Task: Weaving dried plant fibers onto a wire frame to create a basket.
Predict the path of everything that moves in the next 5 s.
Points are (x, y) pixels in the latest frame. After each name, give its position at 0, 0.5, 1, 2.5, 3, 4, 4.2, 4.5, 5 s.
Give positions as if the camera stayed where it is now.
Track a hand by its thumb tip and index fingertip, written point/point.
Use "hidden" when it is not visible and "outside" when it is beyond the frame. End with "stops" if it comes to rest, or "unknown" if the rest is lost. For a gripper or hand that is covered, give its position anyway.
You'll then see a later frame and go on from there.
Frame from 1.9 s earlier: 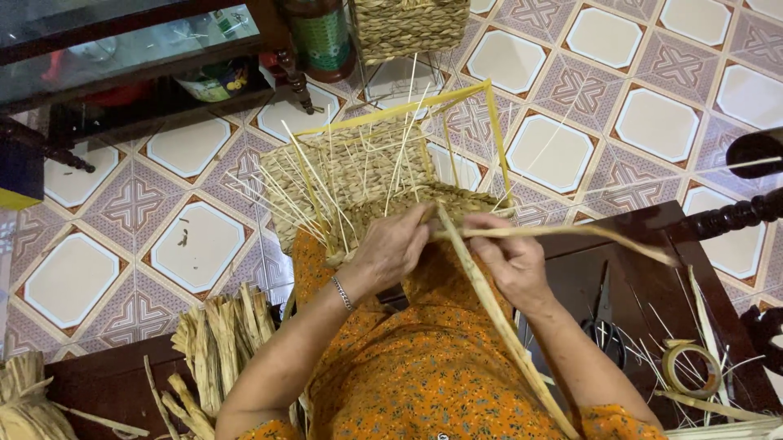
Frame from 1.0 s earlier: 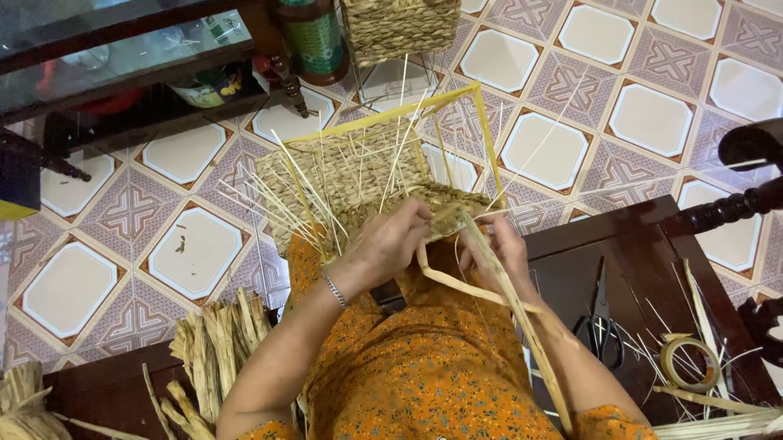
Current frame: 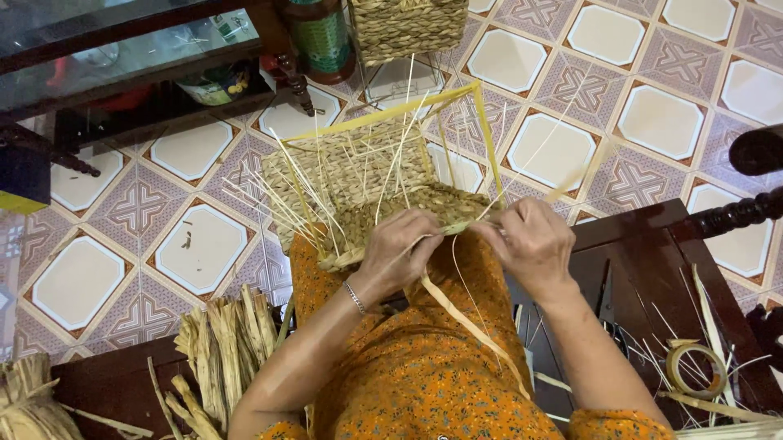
wire-frame basket, partly woven: (394, 183) (396, 192) (383, 212) (389, 209) (389, 208) (389, 213) (390, 215) (391, 214) (386, 209)
left hand: (439, 236)/(437, 235) (433, 234)/(425, 237) (423, 257)/(412, 230) (425, 252)/(414, 256) (421, 242)/(414, 242) (381, 283)/(384, 266) (377, 284)/(383, 266) (360, 283)/(355, 276) (348, 261)/(346, 269)
right hand: (473, 228)/(501, 224) (467, 260)/(480, 267) (458, 272)/(474, 251) (459, 288)/(461, 279) (453, 271)/(454, 271) (440, 257)/(433, 264) (449, 257)/(441, 265) (454, 245)/(448, 256) (453, 246)/(445, 256)

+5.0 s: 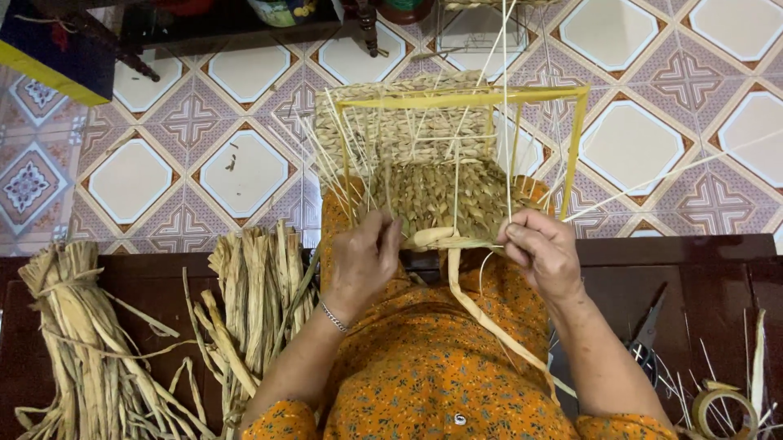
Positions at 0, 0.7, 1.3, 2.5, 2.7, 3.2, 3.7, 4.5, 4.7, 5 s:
wire-frame basket, partly woven: (450, 175) (451, 176) (455, 178) (446, 176) (446, 173) (453, 166) (457, 179) (447, 197) stops
black scissors: (642, 342) (642, 342) (642, 342) (642, 342) (642, 342) (644, 332) (638, 342) (646, 331) (687, 339) (741, 310)
left hand: (398, 222)/(394, 230) (394, 217)/(393, 229) (422, 218)/(419, 232) (464, 125)/(467, 125) (459, 113)/(459, 113) (459, 101)/(464, 95) (469, 113)/(467, 104) (468, 139)/(468, 132) (467, 142)/(465, 141) (474, 144)/(467, 149)
right hand: (515, 230)/(504, 238) (585, 219)/(582, 243) (592, 207)/(581, 235) (484, 157)/(493, 137) (557, 184)/(565, 170) (606, 347)/(627, 342) (606, 357)/(637, 356) (639, 343)/(657, 347) (704, 324)/(685, 332) (734, 340)/(726, 295)

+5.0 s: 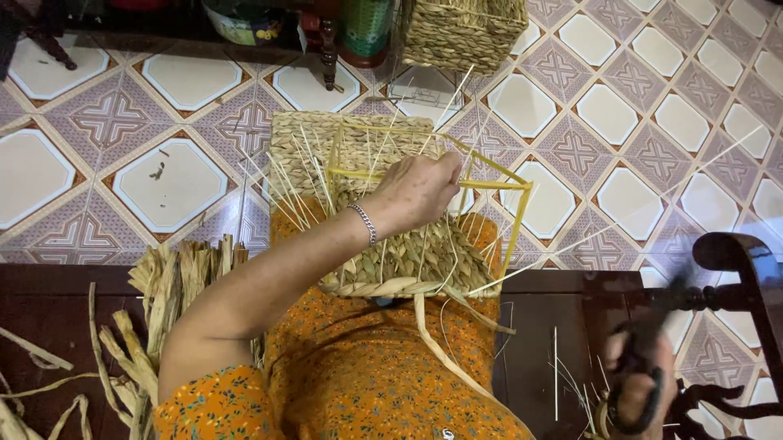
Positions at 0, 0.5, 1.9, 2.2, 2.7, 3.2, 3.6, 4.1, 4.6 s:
wire-frame basket, partly woven: (418, 227) (415, 228) (419, 230) (420, 228) (415, 221) (414, 220) (407, 220) (408, 212) (411, 212)
black scissors: (646, 336) (511, 270) (566, 197) (634, 240) (586, 355) (560, 376) stops
left hand: (449, 185)/(443, 188) (445, 182)/(442, 183) (463, 234)/(464, 240) (475, 291)/(464, 264) (411, 282)/(429, 277) (436, 272)/(434, 274) (430, 279)/(426, 280) (424, 288)/(420, 286) (430, 266)/(431, 247)
right hand: (641, 362)/(630, 327) (505, 305)/(527, 254) (509, 235)/(542, 196) (580, 242)/(611, 234) (583, 367)/(595, 359) (543, 386)/(570, 376) (535, 329)/(528, 325) (447, 295)/(449, 297) (443, 304)/(453, 299)

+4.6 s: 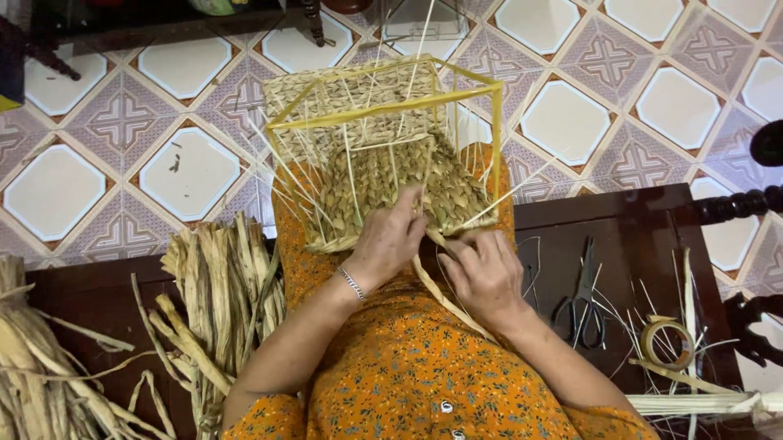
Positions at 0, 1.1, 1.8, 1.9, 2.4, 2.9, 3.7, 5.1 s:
long greenish dried fiber strand: hidden hidden (334, 305) (340, 293) (434, 298) (453, 308) (484, 323) (486, 306)
left hand: (423, 216)/(421, 196) (256, 275)/(253, 283) (420, 310)/(419, 306) (430, 324)/(422, 313) (431, 230)/(424, 231) (414, 212)/(416, 214) (425, 231)/(420, 227) (414, 206)/(415, 197)
right hand: (441, 255)/(450, 248) (425, 240)/(414, 228) (427, 270)/(427, 234) (427, 252)/(436, 238) (469, 244)/(462, 235) unknown

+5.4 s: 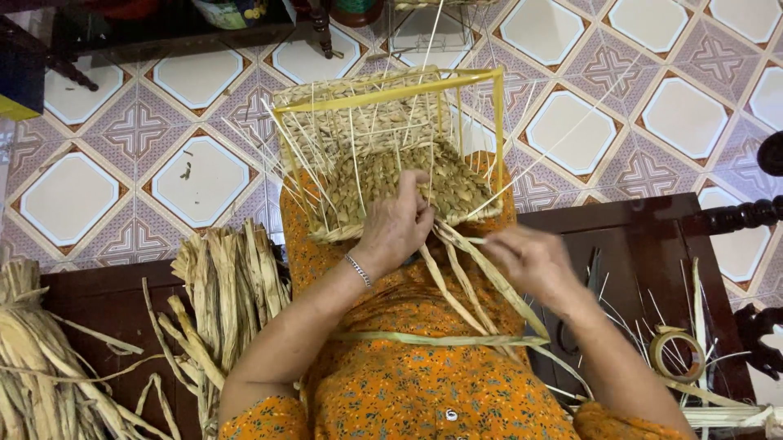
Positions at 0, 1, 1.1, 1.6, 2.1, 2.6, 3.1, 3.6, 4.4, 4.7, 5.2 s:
long greenish dried fiber strand: (529, 324) (454, 333) (473, 308) (523, 319) (547, 300) (522, 291) (540, 297) (522, 303) (510, 303) (515, 301) (515, 298)
left hand: (426, 208)/(423, 180) (440, 202)/(442, 206) (442, 202)/(445, 206) (429, 235)/(451, 201) (423, 222)/(457, 197) (426, 235)/(453, 204) (450, 235)/(440, 230) (440, 221)/(440, 218) (445, 207)/(436, 213) stops
right hand: (484, 246)/(484, 245) (450, 287)/(464, 286) (465, 271)/(467, 275) (503, 235)/(510, 222) (445, 309)/(453, 303) (511, 221)/(508, 205) (523, 187)/(531, 195) (473, 219)/(491, 213) (488, 198)/(500, 195) (498, 199)/(506, 200) (508, 203)/(510, 206)

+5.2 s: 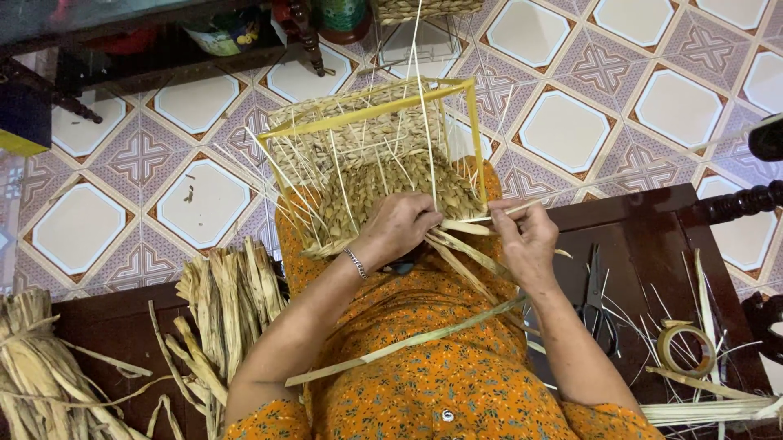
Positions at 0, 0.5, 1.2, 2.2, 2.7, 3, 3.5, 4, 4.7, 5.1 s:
long greenish dried fiber strand: (511, 304) (516, 303) (504, 304) (516, 269) (575, 295) (554, 296) (592, 332) (535, 316) stops
left hand: (440, 219)/(428, 227) (440, 225)/(435, 227) (443, 220)/(434, 228) (470, 233)/(465, 217) (467, 223)/(460, 220) (456, 226)/(446, 222) (455, 208)/(448, 215) (451, 209)/(442, 210) (460, 205)/(464, 187) (478, 207)/(474, 218)
right hand: (498, 211)/(501, 214) (517, 203)/(518, 201) (503, 231)/(522, 234) (494, 214)/(499, 206) (501, 222)/(493, 217) (496, 212)/(499, 203) (494, 270)/(493, 222) (504, 203)/(495, 203) (501, 208)/(497, 189) (496, 198)/(486, 194)

